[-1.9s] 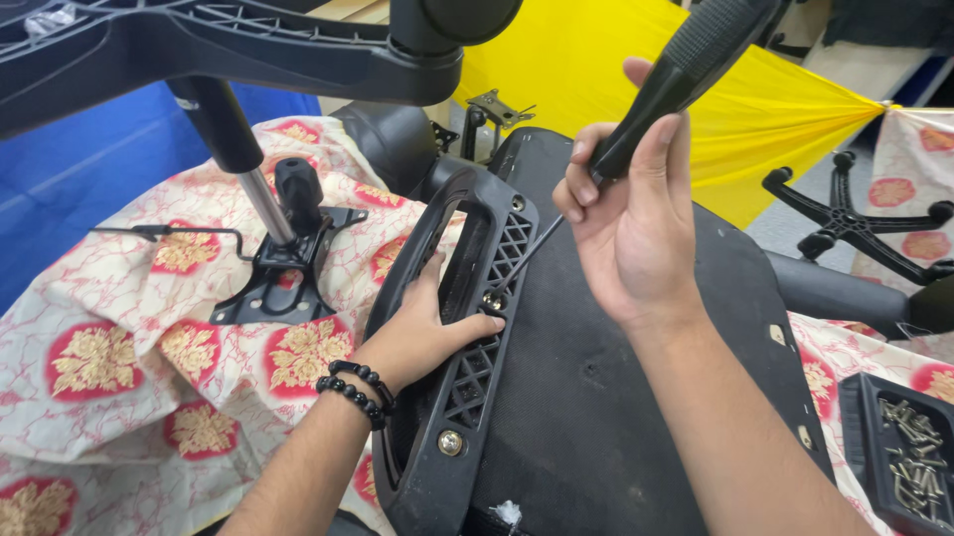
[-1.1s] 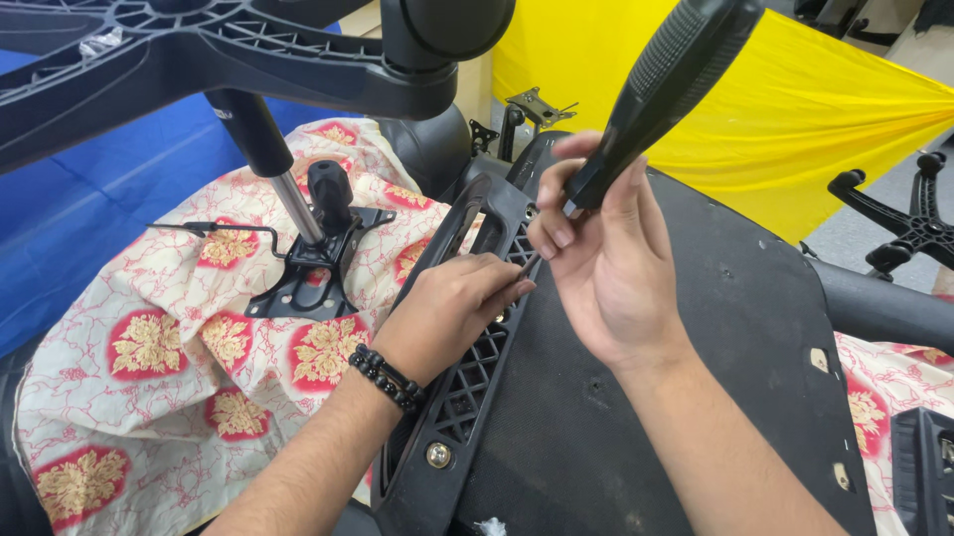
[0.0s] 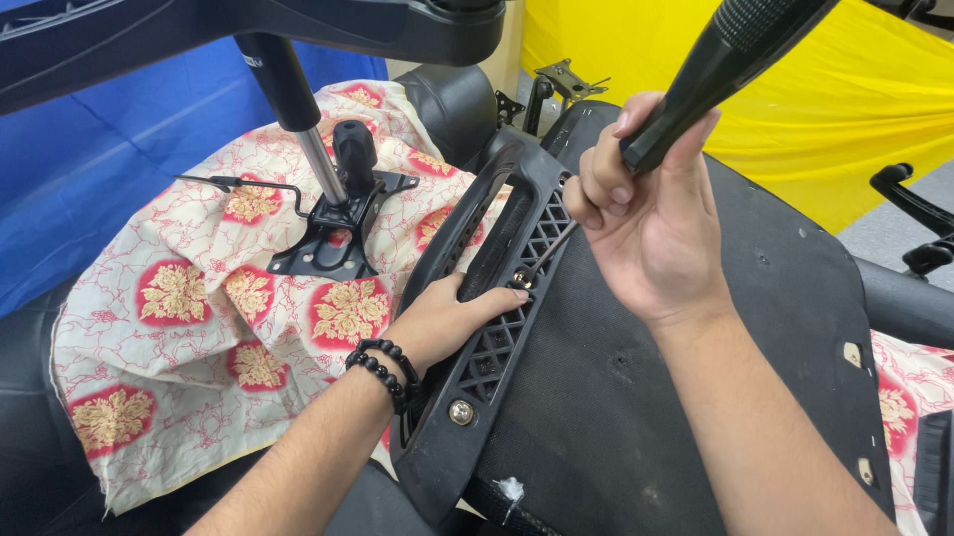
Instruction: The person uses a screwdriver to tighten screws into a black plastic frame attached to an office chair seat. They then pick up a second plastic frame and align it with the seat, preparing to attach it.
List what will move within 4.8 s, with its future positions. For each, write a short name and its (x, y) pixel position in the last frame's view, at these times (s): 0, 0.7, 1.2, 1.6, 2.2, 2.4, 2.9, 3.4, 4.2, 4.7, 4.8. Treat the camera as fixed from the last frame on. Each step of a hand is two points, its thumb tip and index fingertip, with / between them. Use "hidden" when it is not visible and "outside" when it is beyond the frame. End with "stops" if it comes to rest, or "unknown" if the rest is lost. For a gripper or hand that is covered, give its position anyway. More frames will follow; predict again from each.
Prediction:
black-handled screwdriver: (666, 127) (673, 132) (647, 117) (660, 126) (648, 119) (658, 116) (673, 121) (687, 145) (946, 280) (885, 448) (888, 451)
left hand: (518, 294)/(508, 296) (519, 293)/(509, 302) (520, 299)/(502, 309) (520, 296)/(507, 303) (524, 297)/(509, 309) (523, 298)/(511, 312) (520, 298)/(510, 300) (514, 290)/(499, 301) (546, 238)/(502, 201) (538, 215)/(538, 245) (532, 205)/(540, 247)
right hand: (720, 116)/(622, 157) (705, 145)/(638, 152) (654, 142)/(612, 137) (686, 149)/(623, 148) (664, 138)/(610, 129) (668, 145)/(595, 141) (713, 138)/(630, 132) (722, 162)/(603, 188) (936, 313)/(914, 305) (893, 480)/(917, 469) (889, 476)/(906, 467)

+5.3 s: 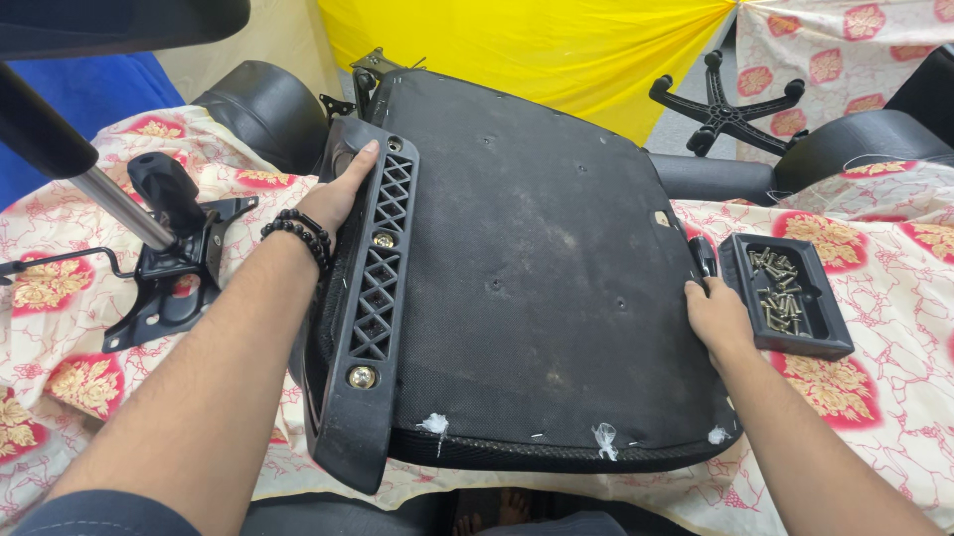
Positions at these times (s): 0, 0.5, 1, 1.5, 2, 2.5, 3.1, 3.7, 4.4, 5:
black office chair seat: (529, 268) (527, 271) (520, 269) (524, 268) (500, 270) (520, 279) (504, 233) stops
black plastic armrest frame with screws: (377, 253) (376, 257) (381, 262) (383, 256) (358, 261) (375, 268) (381, 228) stops
left hand: (372, 146)/(376, 194) (373, 150)/(388, 187) (391, 158)/(398, 194) (382, 148)/(384, 164) (354, 155)/(373, 175) (400, 242)/(357, 202) (713, 498)/(722, 455) outside (724, 532)/(643, 489) (627, 398)/(605, 370)
right hand: (690, 283)/(707, 278) (687, 283)/(704, 277) (624, 232)/(634, 218) (463, 162)/(457, 160) (592, 211)/(588, 210) (740, 342)/(735, 341) outside outside outside outside

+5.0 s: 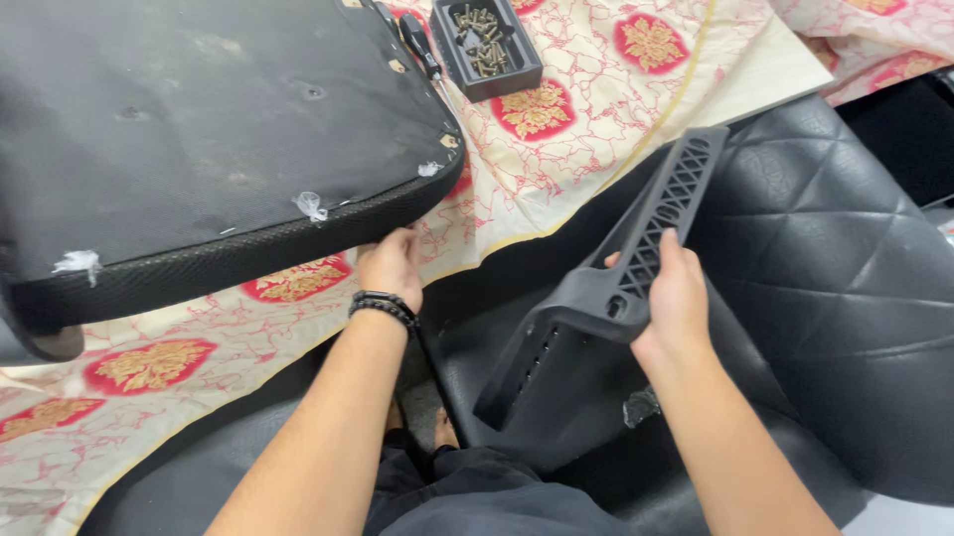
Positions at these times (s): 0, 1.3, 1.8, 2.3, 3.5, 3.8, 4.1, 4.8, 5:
black office chair seat: (186, 112) (207, 113) (200, 109) (222, 92) (252, 105) (254, 104) (257, 104) (246, 108) (242, 112)
black plastic armrest frame with screws: (22, 335) hidden (81, 327) outside (56, 169) (58, 162) (57, 166) (21, 174) (13, 177)
black plastic armrest frame: (656, 238) (672, 182) (712, 125) (677, 69) (726, 41) (735, 35) (718, 41) (657, 59) (648, 80)
left hand: (410, 231)/(386, 217) (381, 165)/(383, 166) (378, 153)/(386, 156) (368, 130)/(379, 130) (365, 114)/(378, 110) (366, 123)/(378, 122) (368, 127)/(382, 123) (369, 137)/(375, 131) (370, 142)/(375, 132)
right hand: (674, 231)/(648, 240) (695, 133)/(640, 153) (755, 82)/(699, 94) (727, 33)/(684, 29) outside outside outside outside (570, 14)/(547, 13)

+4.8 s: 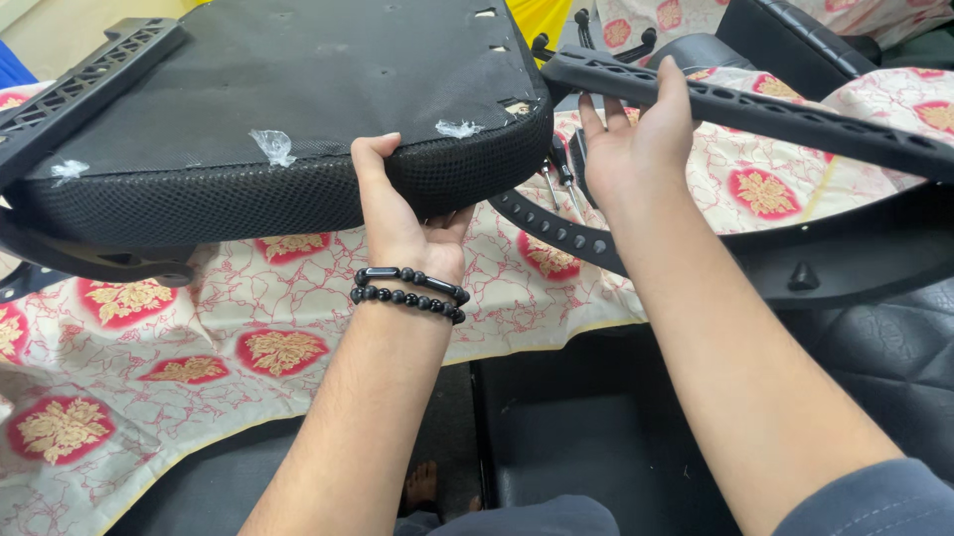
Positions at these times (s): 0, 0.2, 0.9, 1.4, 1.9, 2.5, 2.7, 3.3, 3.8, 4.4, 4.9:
black office chair seat: (298, 92) (291, 93) (279, 120) (279, 123) (290, 139) (296, 167) (297, 161) (283, 153) stops
black plastic armrest frame with screws: (75, 89) (63, 89) (56, 59) (59, 63) (102, 81) (117, 108) (118, 103) (101, 102) stops
black plastic armrest frame: (760, 119) (741, 136) (639, 142) (623, 165) (611, 155) (661, 109) (642, 112) (616, 122) (599, 135) (570, 133) (553, 125)
left hand: (387, 133)/(412, 143) (386, 137)/(410, 142) (410, 167)/(429, 187) (419, 200)/(438, 218) (419, 257)/(429, 268) (419, 272)/(417, 299) (409, 272)/(433, 332) (461, 115)/(481, 170) (549, 91)/(544, 135) (531, 76)/(541, 104) (459, 333)/(475, 370)
right hand: (671, 59)/(648, 63) (663, 70)/(642, 77) (587, 95)/(573, 97) (580, 123)/(566, 141) (572, 106)/(545, 112) (622, 58)/(582, 70) (595, 61)/(557, 83) (579, 74)/(544, 99) (563, 98)/(518, 119) (583, 125)/(586, 130) (567, 111)/(536, 145)

